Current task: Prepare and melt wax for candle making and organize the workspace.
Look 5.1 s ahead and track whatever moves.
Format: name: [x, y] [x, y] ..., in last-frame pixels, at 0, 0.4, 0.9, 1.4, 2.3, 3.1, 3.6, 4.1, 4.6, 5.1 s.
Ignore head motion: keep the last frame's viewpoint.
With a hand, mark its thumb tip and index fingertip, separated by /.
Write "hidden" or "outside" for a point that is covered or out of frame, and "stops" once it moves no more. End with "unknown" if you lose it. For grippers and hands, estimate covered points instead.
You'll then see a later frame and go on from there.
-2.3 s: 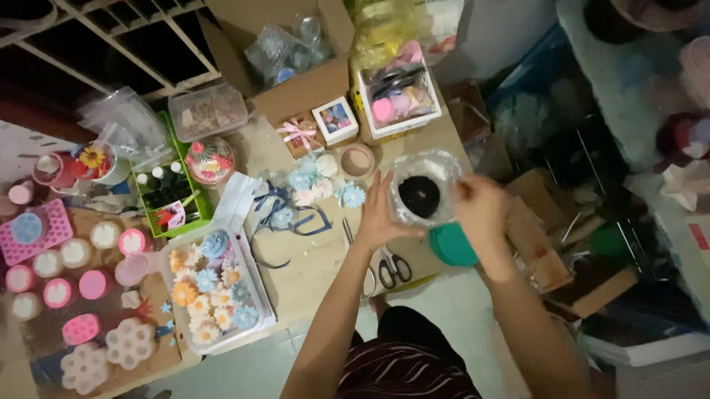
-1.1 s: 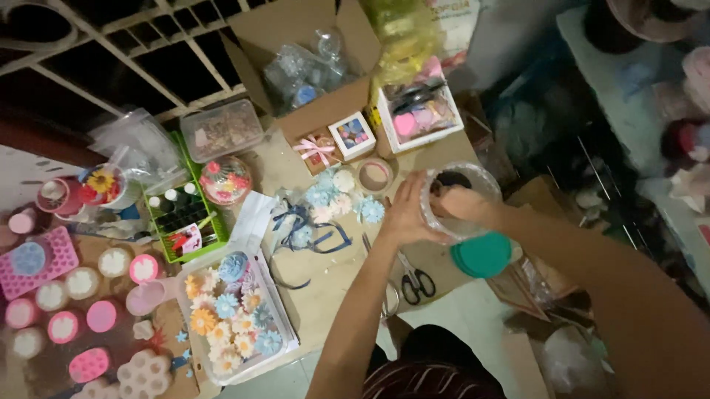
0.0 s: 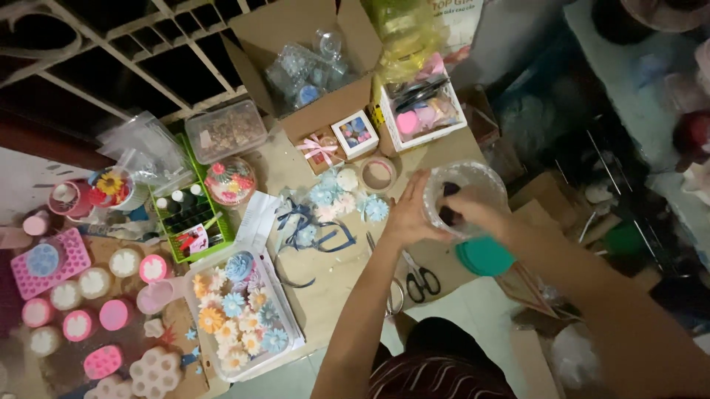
small black bowl: [451, 203] [444, 206] [452, 204] [467, 202] [490, 202] [362, 214] [163, 247] [67, 257] outside outside
clear plastic jar: [461, 201] [463, 204] [463, 208] [466, 207] [472, 239] stops
left hand: [449, 241]/[428, 170] [447, 244]/[425, 173] [447, 246]/[426, 174] [452, 241]/[416, 176] [450, 183]/[449, 161] [251, 202]/[294, 164] [32, 280]/[80, 239] outside outside outside
right hand: [436, 201]/[442, 211] [430, 208]/[446, 212] [444, 203]/[446, 206] [467, 203]/[484, 206] [505, 207]/[509, 193] [395, 227]/[390, 221] [213, 252]/[212, 247] [114, 254]/[118, 248] outside outside

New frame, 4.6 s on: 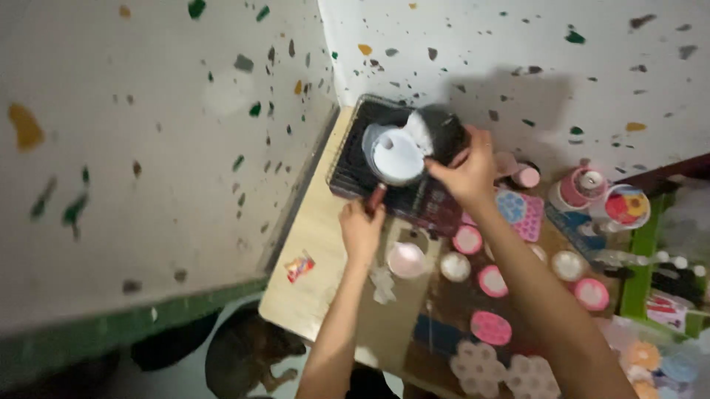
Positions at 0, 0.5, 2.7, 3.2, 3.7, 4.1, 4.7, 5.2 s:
small black bowl: [437, 134] [366, 120] outside outside outside hidden hidden hidden
small pan with wooden handle: [396, 153] [351, 131] hidden hidden hidden hidden hidden hidden
left hand: [380, 207]/[364, 204] [355, 188]/[348, 192] unknown
right hand: [428, 163]/[455, 133] [385, 152]/[390, 107] outside outside outside outside outside outside

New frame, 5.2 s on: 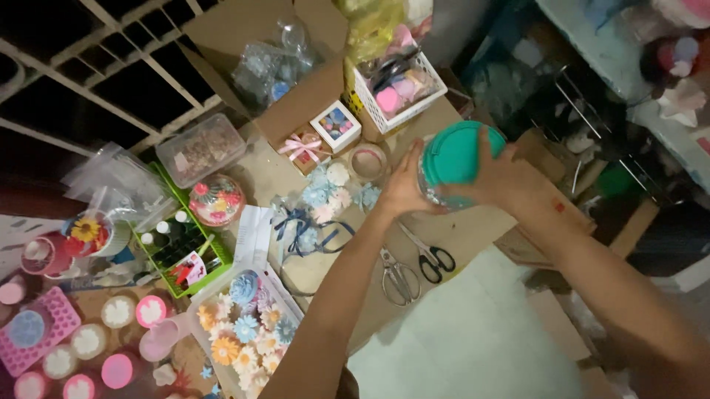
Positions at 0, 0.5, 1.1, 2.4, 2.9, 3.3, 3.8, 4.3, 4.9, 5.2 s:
clear plastic jar: [455, 172] [445, 167] [410, 174] hidden hidden hidden hidden hidden hidden hidden
green round lid: [464, 162] [458, 155] [455, 132] hidden hidden hidden hidden hidden hidden hidden
black stove knob: hidden hidden hidden [34, 392] [1, 393] outside outside outside stops
left hand: [443, 210]/[417, 138] [446, 206]/[419, 134] [371, 349]/[350, 310] outside unknown
right hand: [440, 200]/[483, 128] [436, 178]/[469, 120] [422, 163]/[452, 125] [63, 383]/[60, 392] [17, 389]/[25, 382] outside/[1, 380] [26, 373]/[31, 384] [44, 395]/outside outside outside

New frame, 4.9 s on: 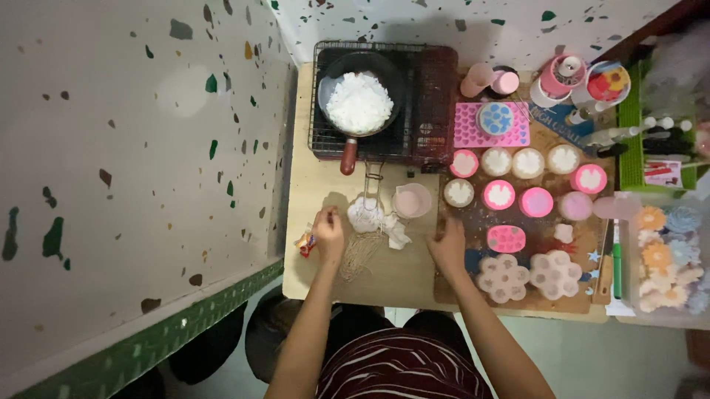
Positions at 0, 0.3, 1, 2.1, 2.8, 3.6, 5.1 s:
small pan with wooden handle: [361, 95] [361, 95] [361, 95] [361, 95] [361, 95] [432, 101] [401, 112]
thin metal spoon: [453, 253] [452, 250] [495, 275] stops
left hand: [334, 209]/[335, 205] [318, 189]/[297, 180] [308, 154]/[294, 151] [338, 192]/[327, 179] [342, 187]/[331, 175] [333, 187]/[328, 175] [339, 192]/[334, 177]
right hand: [431, 238]/[446, 212] [445, 262]/[457, 246] [459, 273]/[470, 263] [482, 293]/[483, 292] [483, 275]/[482, 273] [410, 156]/[410, 172] [389, 165]/[394, 178]

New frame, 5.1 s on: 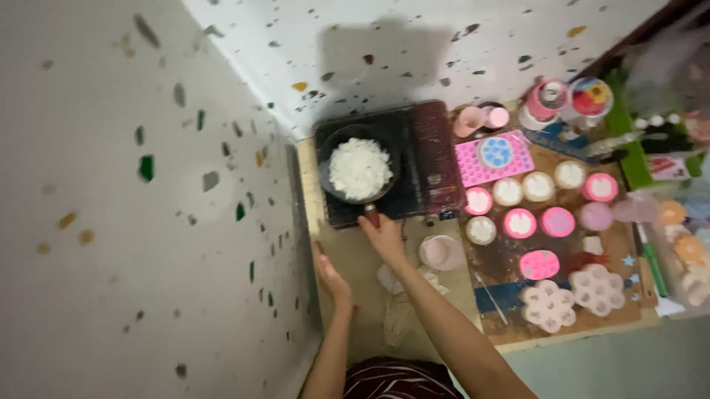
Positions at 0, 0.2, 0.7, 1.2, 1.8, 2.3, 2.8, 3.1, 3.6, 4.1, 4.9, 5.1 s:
small pan with wooden handle: [361, 166] [357, 170] [354, 174] [354, 174] [354, 174] [354, 174] [354, 174] [354, 174] [354, 174] [354, 174] [346, 171] [346, 169]
thin metal spoon: [491, 299] [491, 299] [491, 299] [491, 299] [491, 299] [491, 299] [491, 299] [494, 300] [500, 237] [370, 191] [358, 159] [365, 174]
left hand: [322, 256]/[314, 241] [317, 261]/[311, 247] [315, 263]/[308, 250] [314, 266]/[309, 253] [320, 266]/[313, 252] [326, 267]/[320, 254] [324, 274]/[320, 260] [324, 274]/[321, 261] [345, 269]/[345, 264] [366, 255]/[368, 254] [360, 240]/[359, 238] [357, 240]/[359, 237]
right hand: [362, 218]/[371, 227] [359, 222]/[368, 225] [445, 220]/[446, 218] [563, 239]/[567, 240] [534, 213]/[537, 213] [520, 258]/[518, 256] [500, 303]/[507, 297] [494, 302]/[500, 297] [499, 241]/[502, 239] [391, 197]/[385, 189] [369, 170]/[361, 162] [376, 174]/[375, 172]

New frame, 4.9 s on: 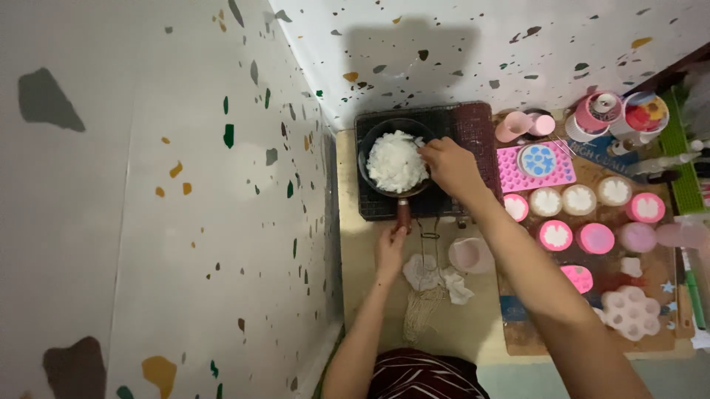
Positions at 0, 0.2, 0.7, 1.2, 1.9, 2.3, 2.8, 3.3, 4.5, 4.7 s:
thin metal spoon: [420, 146] [426, 162] [442, 152] [433, 167] [419, 166] [411, 152] [408, 168] [424, 165] [428, 162] [403, 173]
right hand: [427, 159]/[420, 151] [435, 163]/[433, 162] [451, 159]/[449, 155] [442, 169]/[438, 166] [428, 177]/[421, 172] [422, 166]/[414, 159] [419, 175]/[412, 170] [434, 163]/[430, 160] [438, 164]/[439, 168] [414, 177]/[414, 177]

